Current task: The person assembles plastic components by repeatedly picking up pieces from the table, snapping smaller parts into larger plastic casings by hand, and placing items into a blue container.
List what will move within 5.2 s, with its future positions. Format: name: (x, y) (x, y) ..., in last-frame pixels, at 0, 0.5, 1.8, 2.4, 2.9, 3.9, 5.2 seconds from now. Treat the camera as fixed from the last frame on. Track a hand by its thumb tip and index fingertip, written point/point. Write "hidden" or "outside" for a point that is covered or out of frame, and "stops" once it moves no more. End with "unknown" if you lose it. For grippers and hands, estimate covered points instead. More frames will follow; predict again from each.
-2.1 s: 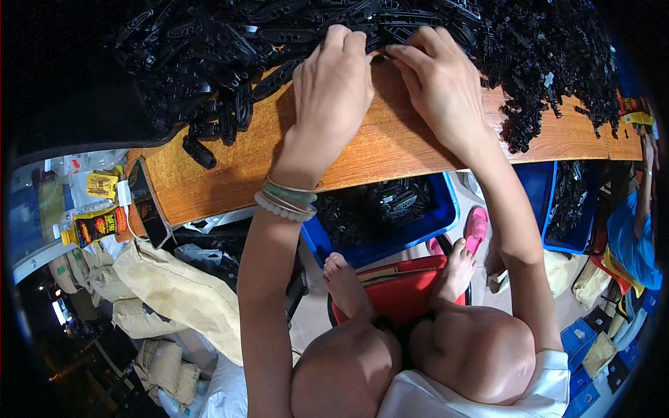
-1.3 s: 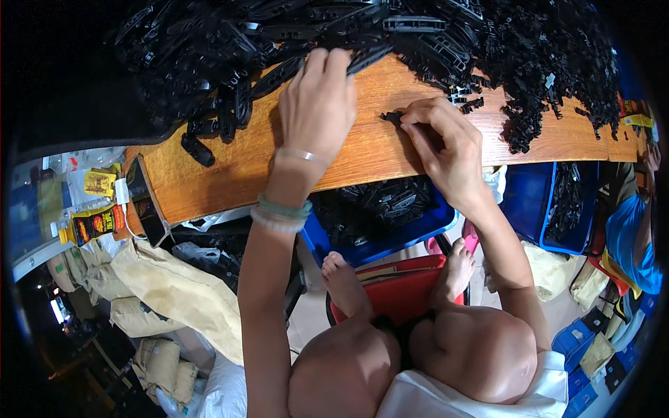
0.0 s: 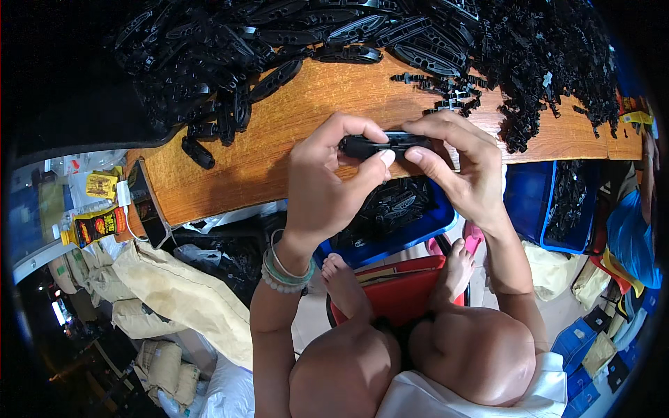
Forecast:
black plastic casing: hidden hidden (348, 72) (389, 137) (389, 142) hidden hidden
black plastic casing: (347, 53) (347, 53) (347, 53) (347, 53) (347, 53) (363, 61) (392, 140)
small black plastic clip: (406, 78) (406, 78) (406, 78) (406, 78) (406, 78) hidden (411, 132)
left hand: (379, 155)/(377, 134) (406, 167)/(394, 144) (361, 97)/(335, 69) (404, 155)/(400, 128) (405, 156)/(405, 131) (349, 68)/(346, 54) (394, 150)/(390, 132)
right hand: (406, 156)/(410, 129) (413, 167)/(415, 139) (452, 89)/(452, 81) (431, 135)/(431, 127) (428, 144)/(432, 133) (396, 77)/(394, 70) (422, 146)/(422, 129)

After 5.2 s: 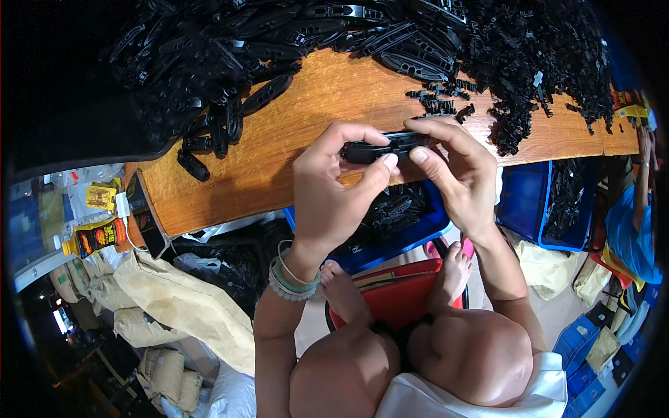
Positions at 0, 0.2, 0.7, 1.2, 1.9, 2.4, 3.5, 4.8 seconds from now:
black plastic casing: (382, 148) (395, 157) hidden hidden hidden hidden hidden hidden
small black plastic clip: (399, 140) (411, 152) hidden hidden hidden hidden hidden hidden
black plastic casing: (412, 67) (412, 67) (419, 71) (376, 99) (389, 151) (381, 147) hidden hidden
small black plastic clip: hidden hidden hidden (435, 107) (400, 144) (399, 141) hidden hidden
black plastic casing: (385, 40) (385, 40) (385, 40) (385, 40) (385, 40) (385, 40) (370, 59) (393, 204)
left hand: (383, 158)/(379, 140) (394, 163)/(397, 144) (400, 77)/(404, 58) (360, 108)/(366, 96) (405, 162)/(397, 131) (381, 158)/(384, 134) (370, 78)/(353, 66) (393, 100)/(398, 90)
right hand: (412, 153)/(411, 136) (423, 163)/(421, 144) (451, 105)/(450, 94) (444, 114)/(447, 101) (421, 147)/(412, 136) (414, 151)/(416, 124) (452, 115)/(447, 98) (424, 203)/(413, 190)

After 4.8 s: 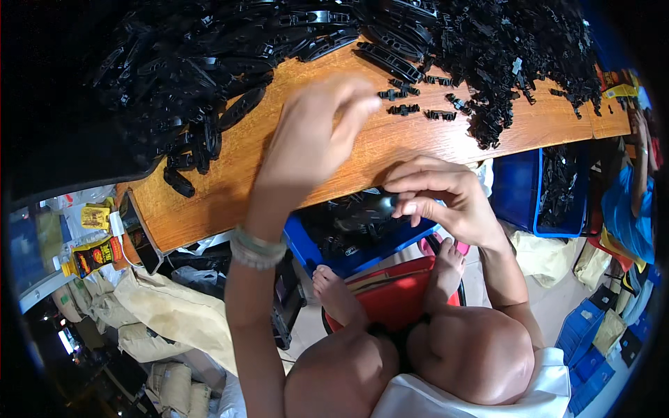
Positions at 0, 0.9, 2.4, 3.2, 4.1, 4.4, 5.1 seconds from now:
black plastic casing: (389, 62) (360, 126) hidden hidden hidden hidden hidden
small black plastic clip: (403, 110) (417, 117) hidden hidden hidden hidden hidden
black plastic casing: (329, 44) (329, 44) (330, 80) (364, 140) (365, 164) hidden hidden
small black plastic clip: (392, 95) (392, 95) hidden (376, 132) (373, 160) hidden hidden
black plastic casing: (241, 109) (241, 109) (241, 109) (241, 109) (241, 109) (245, 106) (350, 141)
small black plastic clip: hidden (404, 84) (404, 84) (404, 84) (404, 84) (404, 84) (384, 128)
left hand: (364, 102)/(369, 91) (369, 145)/(359, 115) (324, 94)/(312, 81) (377, 150)/(342, 104) (340, 156)/(346, 136) (246, 116)/(230, 102) (352, 155)/(349, 129)
right hand: (404, 204)/(391, 191) (430, 125)/(424, 106) (393, 97)/(388, 82) (394, 132)/(386, 120) (390, 164)/(385, 148) (398, 139)/(396, 132) (406, 132)/(395, 114)

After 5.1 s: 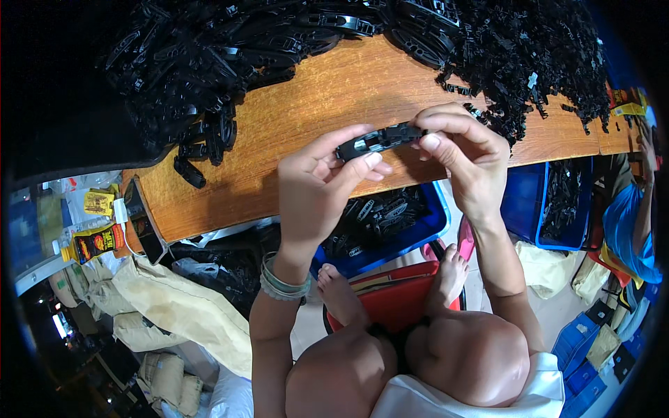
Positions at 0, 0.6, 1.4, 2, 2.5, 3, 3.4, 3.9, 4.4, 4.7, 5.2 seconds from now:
black plastic casing: (371, 143) (388, 159) (393, 210) hidden hidden hidden hidden hidden hidden hidden hidden
small black plastic clip: (406, 133) (400, 153) (405, 208) hidden hidden hidden hidden hidden hidden hidden hidden
black plastic casing: hidden hidden hidden (402, 75) (415, 150) (386, 167) (385, 166) hidden hidden hidden hidden
small black plastic clip: (458, 118) (458, 118) (458, 118) (444, 135) (427, 137) (407, 162) (409, 160) hidden hidden hidden hidden
left hand: (372, 157)/(369, 130) (396, 171)/(371, 147) (377, 154)/(388, 141) (392, 80)/(396, 61) (396, 149)/(405, 140) (408, 183)/(399, 157) (402, 176)/(400, 156) (444, 241)/(462, 191) (519, 404)/(542, 350) (531, 387)/(537, 346) (471, 52)/(496, 30)
right hand: (426, 138)/(417, 120) (418, 151)/(412, 137) (421, 216)/(412, 199) (446, 148)/(449, 132) (437, 149)/(439, 137) (425, 168)/(420, 155) (421, 178)/(417, 159) (421, 202)/(414, 188) (417, 202)/(406, 194) (432, 163)/(423, 151) (466, 111)/(461, 89)

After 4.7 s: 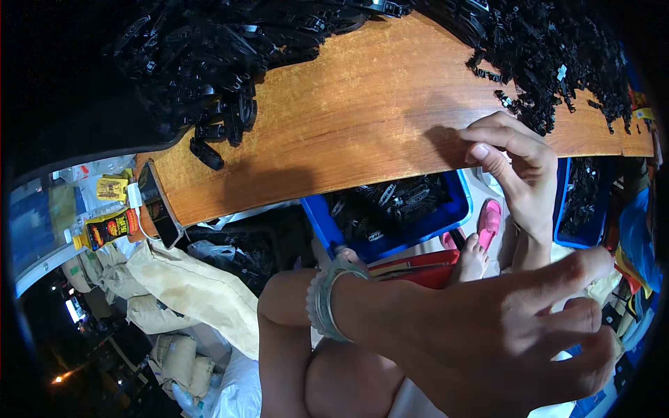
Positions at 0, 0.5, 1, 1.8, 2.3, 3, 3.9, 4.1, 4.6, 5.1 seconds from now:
black plastic casing: hidden hidden hidden hidden hidden (466, 6) (419, 127) (416, 137) (425, 193) hidden
small black plastic clip: hidden hidden hidden hidden hidden hidden (453, 119) (433, 133) hidden hidden
black plastic casing: hidden hidden hidden hidden hidden hidden (369, 96) (369, 96) (369, 96) (382, 115)
left hand: (547, 393)/(558, 350) (502, 36)/(527, 16) (482, 33)/(472, 18) (446, 98)/(433, 57) (464, 65)/(470, 35) (470, 17)/outside (432, 145)/(426, 108) (434, 154)/(432, 124) (429, 204)/(436, 180) (363, 128)/(378, 103)
right hand: (464, 150)/(455, 136) (496, 98)/(491, 74) (456, 122)/(455, 100) (443, 132)/(444, 120) (439, 136)/(444, 122) (500, 12)/outside (472, 132)/(470, 105) (463, 143)/(458, 125) (450, 198)/(446, 174) (452, 127)/(458, 116)

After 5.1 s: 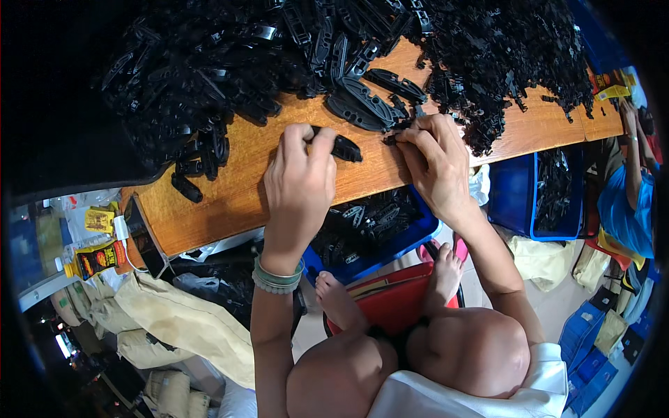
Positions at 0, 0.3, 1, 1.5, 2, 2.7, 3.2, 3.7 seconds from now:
black plastic casing: (334, 144) (332, 170) (369, 188) (375, 186) hidden hidden hidden hidden
small black plastic clip: (393, 138) (400, 147) (381, 181) (392, 180) hidden hidden hidden hidden
black plastic casing: hidden (355, 113) (355, 113) (355, 113) (365, 117) (369, 169) (379, 177) hidden
small black plastic clip: hidden hidden (407, 123) (407, 123) (408, 124) (394, 164) (397, 171) hidden
left hand: (323, 156)/(334, 133) (342, 177)/(329, 157) (383, 199)/(374, 168) (377, 197)/(375, 175) (355, 125)/(360, 107) (380, 177)/(374, 157) (381, 188)/(383, 167) (359, 113)/(369, 92)
right hand: (404, 146)/(407, 136) (409, 158)/(414, 149) (401, 187)/(394, 174) (395, 193)/(391, 170) (417, 137)/(420, 127) (410, 164)/(407, 153) (401, 185)/(402, 163) (434, 125)/(431, 112)

